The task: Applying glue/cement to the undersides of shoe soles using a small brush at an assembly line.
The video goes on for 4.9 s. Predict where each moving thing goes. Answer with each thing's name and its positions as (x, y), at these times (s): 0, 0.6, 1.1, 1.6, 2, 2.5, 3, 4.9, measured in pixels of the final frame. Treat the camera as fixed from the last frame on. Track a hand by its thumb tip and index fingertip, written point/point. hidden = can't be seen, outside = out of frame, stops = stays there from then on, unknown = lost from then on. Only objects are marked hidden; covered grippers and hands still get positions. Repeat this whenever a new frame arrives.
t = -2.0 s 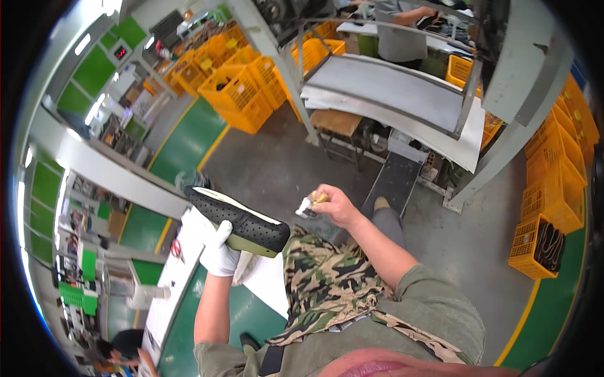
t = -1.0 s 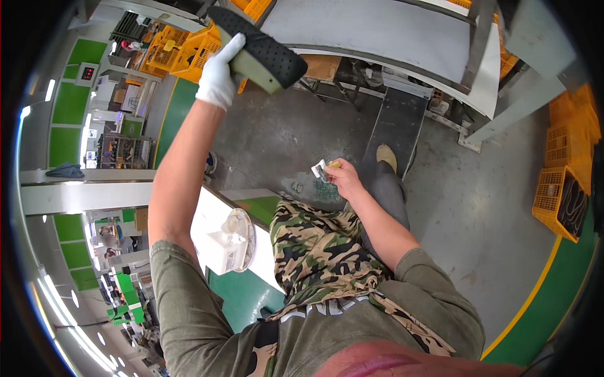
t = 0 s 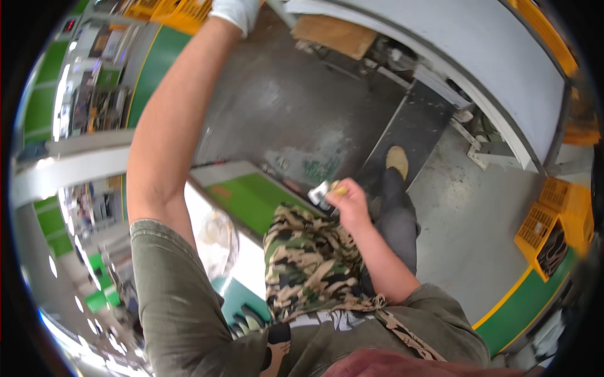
small yellow-handled glue brush: (327, 192) (352, 165) (298, 180) (233, 265) (226, 278) (212, 305) (178, 320) (264, 316)
olive and black strap shoe: hidden (251, 322) (268, 307) (246, 306) (223, 311) (226, 305) (223, 299) (228, 285)
left hand: outside (237, 327)/(234, 326) (274, 313)/(268, 313) (237, 314)/(237, 303) (239, 318)/(218, 309) (236, 312)/(216, 304) (237, 328)/(221, 305) (199, 288)/(203, 266)
right hand: (327, 196)/(335, 193) (354, 159)/(350, 157) (299, 178)/(293, 170) (229, 267)/(231, 261) (223, 282)/(224, 274) (205, 307)/(206, 298) (177, 320)/(176, 318) (266, 320)/(272, 311)

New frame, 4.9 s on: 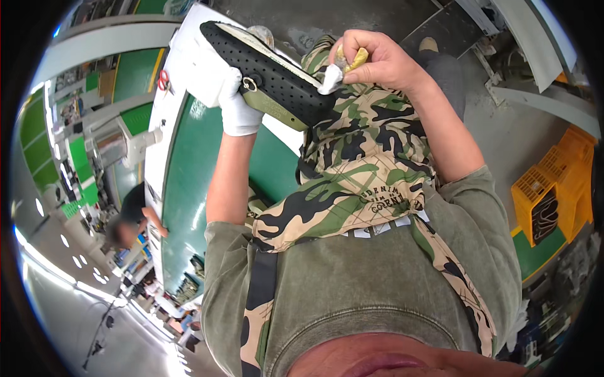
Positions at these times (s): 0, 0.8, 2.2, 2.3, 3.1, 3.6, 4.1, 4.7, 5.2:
small yellow-handled glue brush: (343, 71) (408, 21) (409, 21) (403, 22) (262, 31) (261, 36) (281, 17) (227, 99) (180, 152)
olive and black strap shoe: (253, 194) (253, 194) (253, 194) (253, 194) (272, 186) (279, 182) (230, 157) (221, 168) (222, 152)
right hand: (345, 77)/(357, 61) (410, 18)/(413, 22) (414, 18)/(412, 19) (405, 16)/(406, 17) (266, 31)/(264, 26) (266, 31)/(262, 31) (277, 16)/(282, 12) (224, 101)/(226, 91) (176, 152)/(176, 139)

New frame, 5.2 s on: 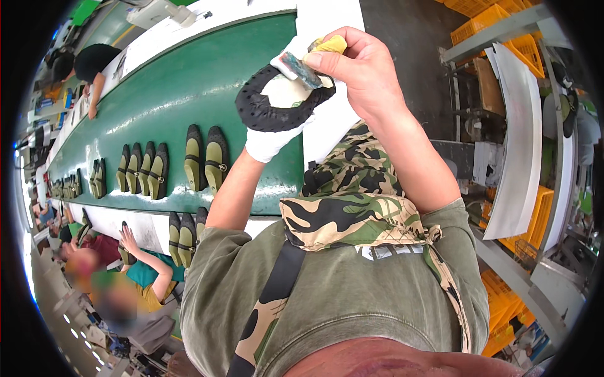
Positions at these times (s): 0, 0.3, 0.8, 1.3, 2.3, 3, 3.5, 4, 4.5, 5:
small yellow-handled glue brush: (308, 62) (292, 40) (302, 46) (332, 100) (451, 128) (437, 133) (440, 131) (437, 138) (442, 142) (447, 127)
olive and black strap shoe: (281, 97) (286, 88) (296, 109) (289, 95) (283, 40) (513, 21) (581, 120) hidden hidden hidden
olive and black strap shoe: (216, 158) (216, 158) (216, 158) (216, 158) (216, 158) (216, 158) (216, 158) (216, 158) (216, 158) (233, 162)
left hand: (313, 109)/(301, 77) (312, 119)/(294, 79) (280, 107)/(295, 86) (264, 83)/(280, 64) (276, 28)/(302, 12) unknown
right hand: (311, 58)/(318, 50) (294, 45)/(303, 34) (309, 62)/(316, 51) (335, 108)/(343, 95) (455, 129)/(456, 127) (437, 135)/(438, 138) (439, 133)/(440, 134) (439, 138)/(441, 140) (448, 142)/(445, 141) (454, 128)/(452, 126)

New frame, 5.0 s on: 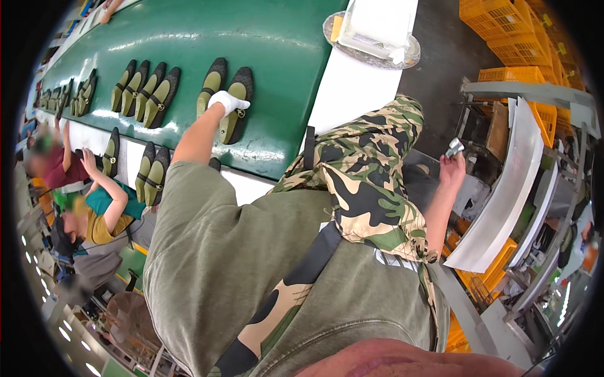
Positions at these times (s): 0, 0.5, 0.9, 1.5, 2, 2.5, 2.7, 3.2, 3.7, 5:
small yellow-handled glue brush: (454, 149) (392, 64) (402, 70) (435, 37) (450, 32) (432, 87) (457, 71) (457, 145) (454, 156) (445, 153)
olive and black strap shoe: (236, 106) (338, 58) (398, 90) (425, 91) (424, 105) (430, 106) (444, 117) (479, 123) (552, 151) hidden
left hand: (247, 104)/(229, 103) (316, 78)/(313, 49) (359, 92)/(367, 67) (369, 109)/(378, 72) (363, 83)/(383, 70) (369, 53)/(389, 58) (377, 53)/(394, 57) (420, 49)/(425, 50) (575, 145)/(570, 141) unknown
right hand: (460, 152)/(458, 150) (393, 66)/(399, 64) (401, 69)/(407, 68) (435, 38)/(443, 36) (448, 37)/(460, 42) (434, 93)/(441, 91) (450, 76)/(462, 85) (451, 153)/(462, 153) (453, 158)/(453, 160) (448, 157)/(447, 157)

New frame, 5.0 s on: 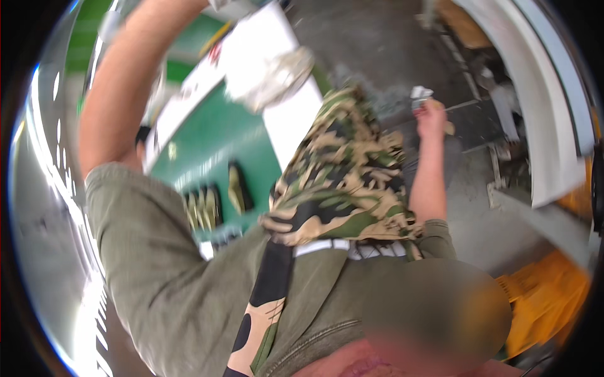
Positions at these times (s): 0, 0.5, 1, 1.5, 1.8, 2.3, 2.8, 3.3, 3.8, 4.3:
small yellow-handled glue brush: (422, 98) (433, 104) (343, 71) (274, 85) (240, 98) (257, 92) (207, 84) (223, 82) (260, 111) (304, 103)
olive and black strap shoe: (238, 187) (243, 185) (232, 155) (227, 126) (235, 127) (234, 130) (244, 111) (240, 126) (253, 120) (272, 90)
right hand: (427, 98)/(428, 99) (439, 102)/(437, 103) (340, 68)/(346, 66) (266, 85)/(273, 80) (234, 95)/(242, 89) (250, 91)/(258, 85) (203, 83)/(208, 75) (223, 82)/(227, 74) (261, 118)/(271, 105) (306, 113)/(316, 101)

